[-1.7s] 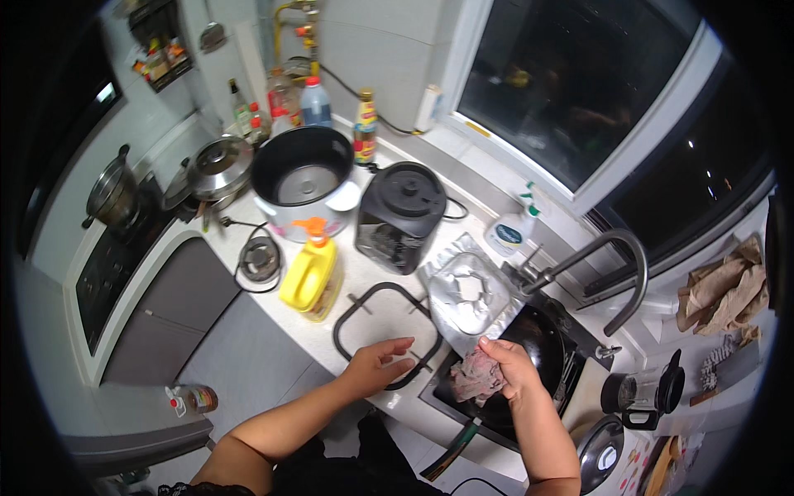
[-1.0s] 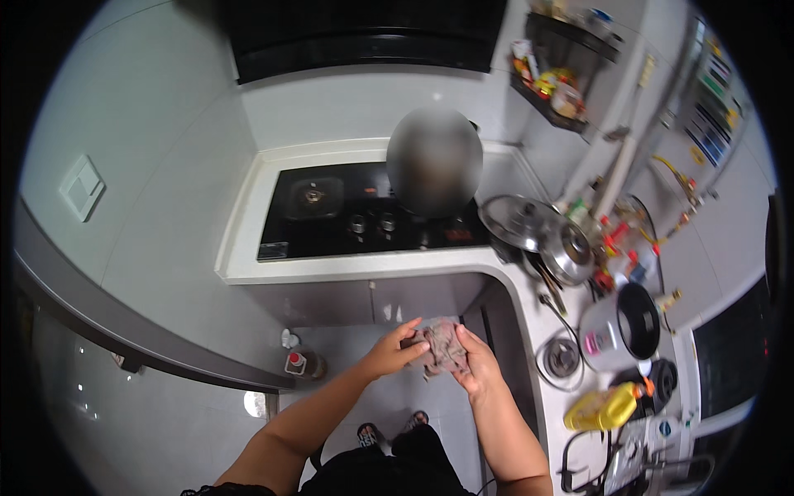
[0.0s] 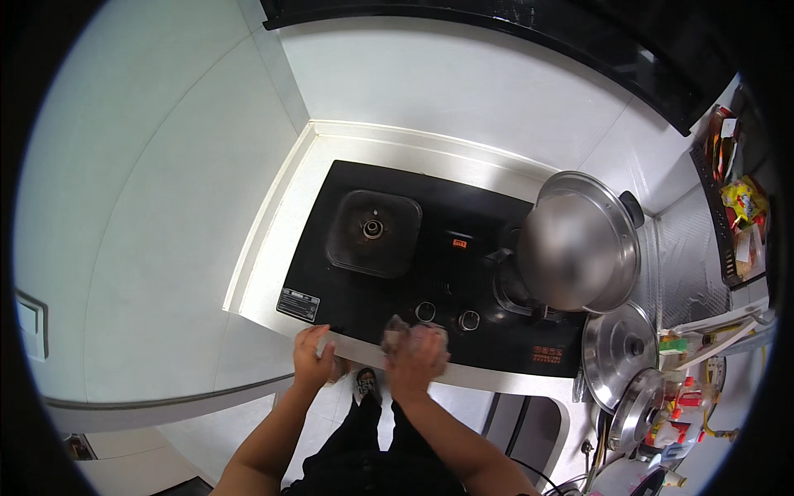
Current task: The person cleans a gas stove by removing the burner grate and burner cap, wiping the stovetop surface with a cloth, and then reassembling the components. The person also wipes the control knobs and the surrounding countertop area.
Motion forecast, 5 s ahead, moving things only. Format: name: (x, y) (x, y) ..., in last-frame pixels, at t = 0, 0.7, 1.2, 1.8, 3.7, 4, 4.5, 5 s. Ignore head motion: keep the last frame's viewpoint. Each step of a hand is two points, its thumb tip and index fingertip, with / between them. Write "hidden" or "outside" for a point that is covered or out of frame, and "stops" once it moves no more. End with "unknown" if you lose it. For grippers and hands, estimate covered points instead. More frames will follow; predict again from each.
pinkish-gray cleaning cloth: (411, 340) (529, 366) (351, 299) (416, 240) (508, 186) (392, 155) (498, 182) (335, 147)
left hand: (332, 343)/(328, 327) (308, 321)/(301, 306) (290, 323)/(284, 303) (312, 321)/(304, 300) (337, 314)/(323, 281) (335, 317)/(318, 285) (338, 317)/(324, 285) (339, 315)/(326, 285)
right hand: (388, 358)/(405, 330) (503, 375)/(523, 359) (325, 313)/(326, 292) (414, 233)/(419, 225) (490, 175)/(513, 176) (376, 165)/(389, 153) (476, 177)/(495, 183) (325, 166)/(329, 156)

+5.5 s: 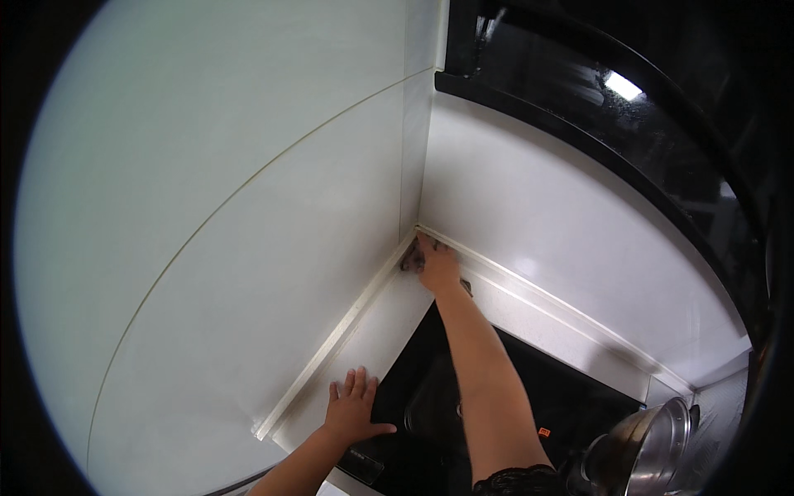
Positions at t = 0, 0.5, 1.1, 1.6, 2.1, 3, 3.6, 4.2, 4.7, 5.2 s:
pinkish-gray cleaning cloth: (423, 259) (421, 261) (423, 262) (421, 262) (442, 261) (424, 279) (555, 331) (380, 320) (445, 331) (435, 452)
left hand: (395, 428)/(373, 378) (392, 431)/(372, 374) (391, 430)/(371, 372) (391, 430)/(370, 372) (392, 431)/(373, 373) (384, 430)/(368, 373) (389, 428)/(374, 370) (369, 430)/(358, 403) (349, 459)/(342, 445) (343, 462)/(338, 448)
right hand: (420, 268)/(424, 240) (416, 274)/(421, 251) (411, 271)/(420, 249) (411, 270)/(422, 246) (422, 260)/(421, 241) (410, 298)/(405, 291) (540, 327)/(555, 323) (366, 340)/(366, 331) (416, 347)/(427, 324) (422, 467)/(427, 455)

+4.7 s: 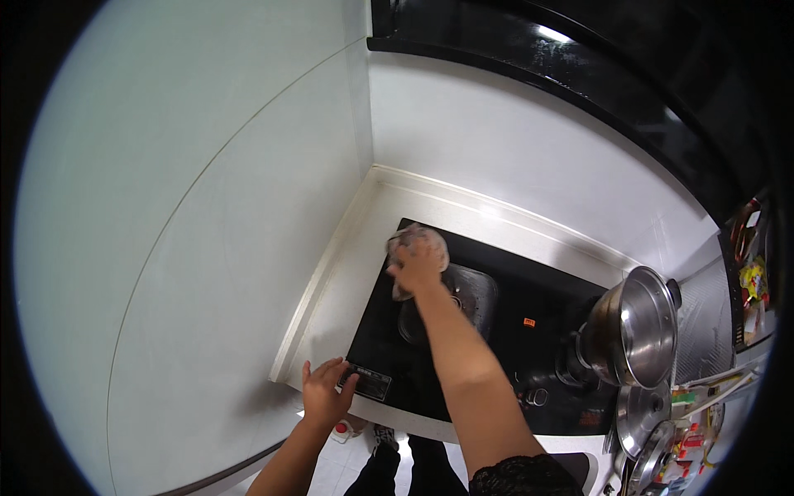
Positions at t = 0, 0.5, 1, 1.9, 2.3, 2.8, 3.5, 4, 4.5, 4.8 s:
pinkish-gray cleaning cloth: (416, 252) (433, 360) (472, 333) (477, 294) (480, 299) (478, 285) (451, 275) (475, 307) (476, 304) (431, 323)
left hand: (355, 378)/(347, 365) (352, 385)/(344, 371) (378, 353)/(371, 332) (396, 357)/(391, 325) stops
right hand: (393, 271)/(399, 250) (425, 378)/(426, 363) (454, 342)/(462, 323) (471, 301)/(476, 286) (462, 302)/(479, 285) (460, 287)/(473, 266) (442, 295)/(436, 267) (479, 305)/(472, 290) (471, 329)/(468, 313) (421, 339)/(425, 319)

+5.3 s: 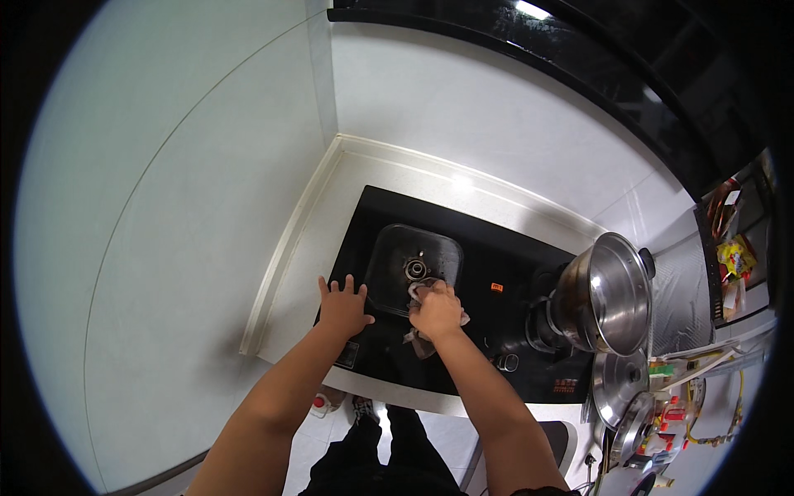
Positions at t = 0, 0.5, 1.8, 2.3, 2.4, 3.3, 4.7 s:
pinkish-gray cleaning cloth: (429, 314) (400, 301) (374, 320) (381, 298) (374, 281) (376, 272) (374, 309)
left hand: (370, 319)/(362, 285) (371, 320)/(362, 285) (358, 304)/(354, 285) (374, 268)/(376, 260) (382, 250)/(383, 243) (405, 250)/(400, 240) (413, 294)/(415, 286)
right hand: (419, 305)/(424, 286) (385, 301)/(399, 279) (362, 302)/(386, 285) (397, 372)/(403, 346) (410, 393)/(413, 370) (437, 417)/(441, 401) (433, 427)/(437, 410)

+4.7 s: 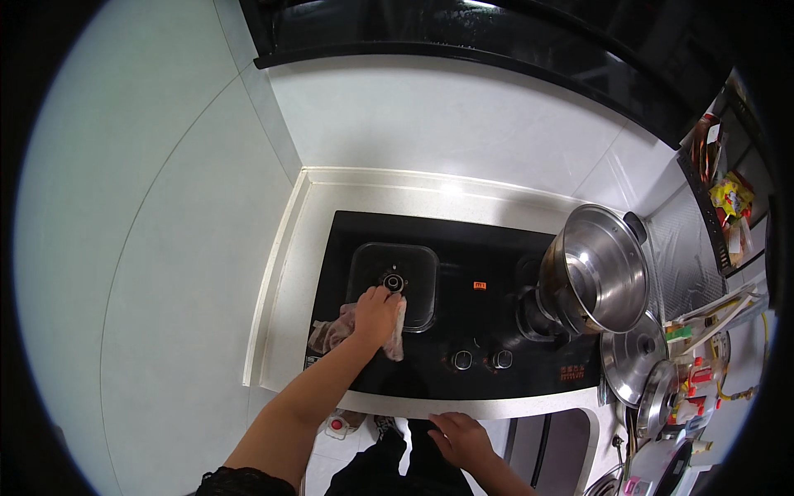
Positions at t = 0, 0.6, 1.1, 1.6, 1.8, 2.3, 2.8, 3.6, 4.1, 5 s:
pinkish-gray cleaning cloth: (362, 327) (394, 346) (430, 309) (434, 296) (416, 262) (425, 259) (421, 254) (439, 300) (462, 264) (453, 276)
left hand: (397, 307)/(398, 299) (396, 308)/(396, 305) (377, 341)/(361, 311) stops
right hand: (431, 434)/(433, 417) (409, 322)/(413, 301) (423, 301)/(409, 283) (426, 278)/(411, 272) (400, 255)/(381, 246) (409, 249)/(394, 246) (393, 249)/(381, 249) (432, 304)/(443, 277) (450, 258)/(446, 249) (433, 285)/(434, 263)

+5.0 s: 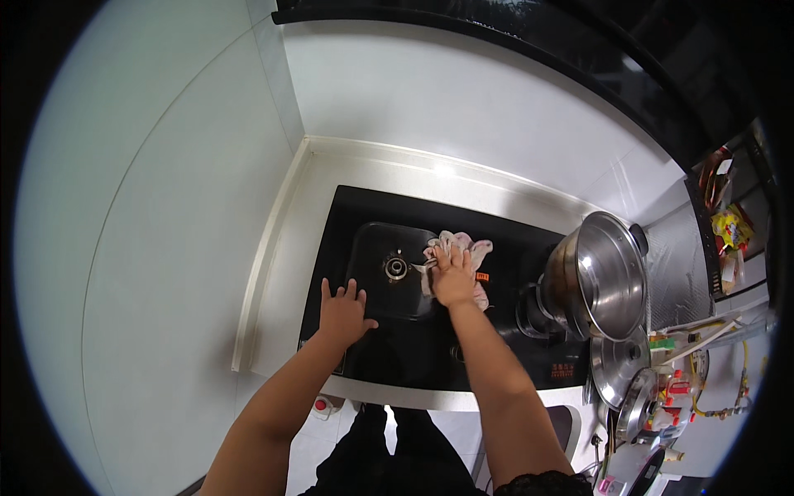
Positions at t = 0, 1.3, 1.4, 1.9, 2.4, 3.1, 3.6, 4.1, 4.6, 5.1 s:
pinkish-gray cleaning cloth: (454, 263) (395, 327) (374, 342) (380, 327) (409, 372) (380, 351) (528, 370) (501, 367) (486, 264) (469, 285)
left hand: (373, 324)/(359, 291) (337, 341)/(333, 323) (339, 347)/(334, 330) (309, 337)/(303, 326) (292, 357)/(287, 346) (334, 356)/(329, 343) (390, 363)/(389, 349) (383, 357)/(379, 335) stops
right hand: (433, 271)/(435, 248) (383, 353)/(384, 330) (371, 364)/(362, 349) (371, 342)/(376, 313) (401, 389)/(395, 375) (381, 384)/(363, 372) (531, 394)/(528, 382) (509, 382)/(501, 376) (467, 287)/(474, 266) (468, 306)/(458, 296)

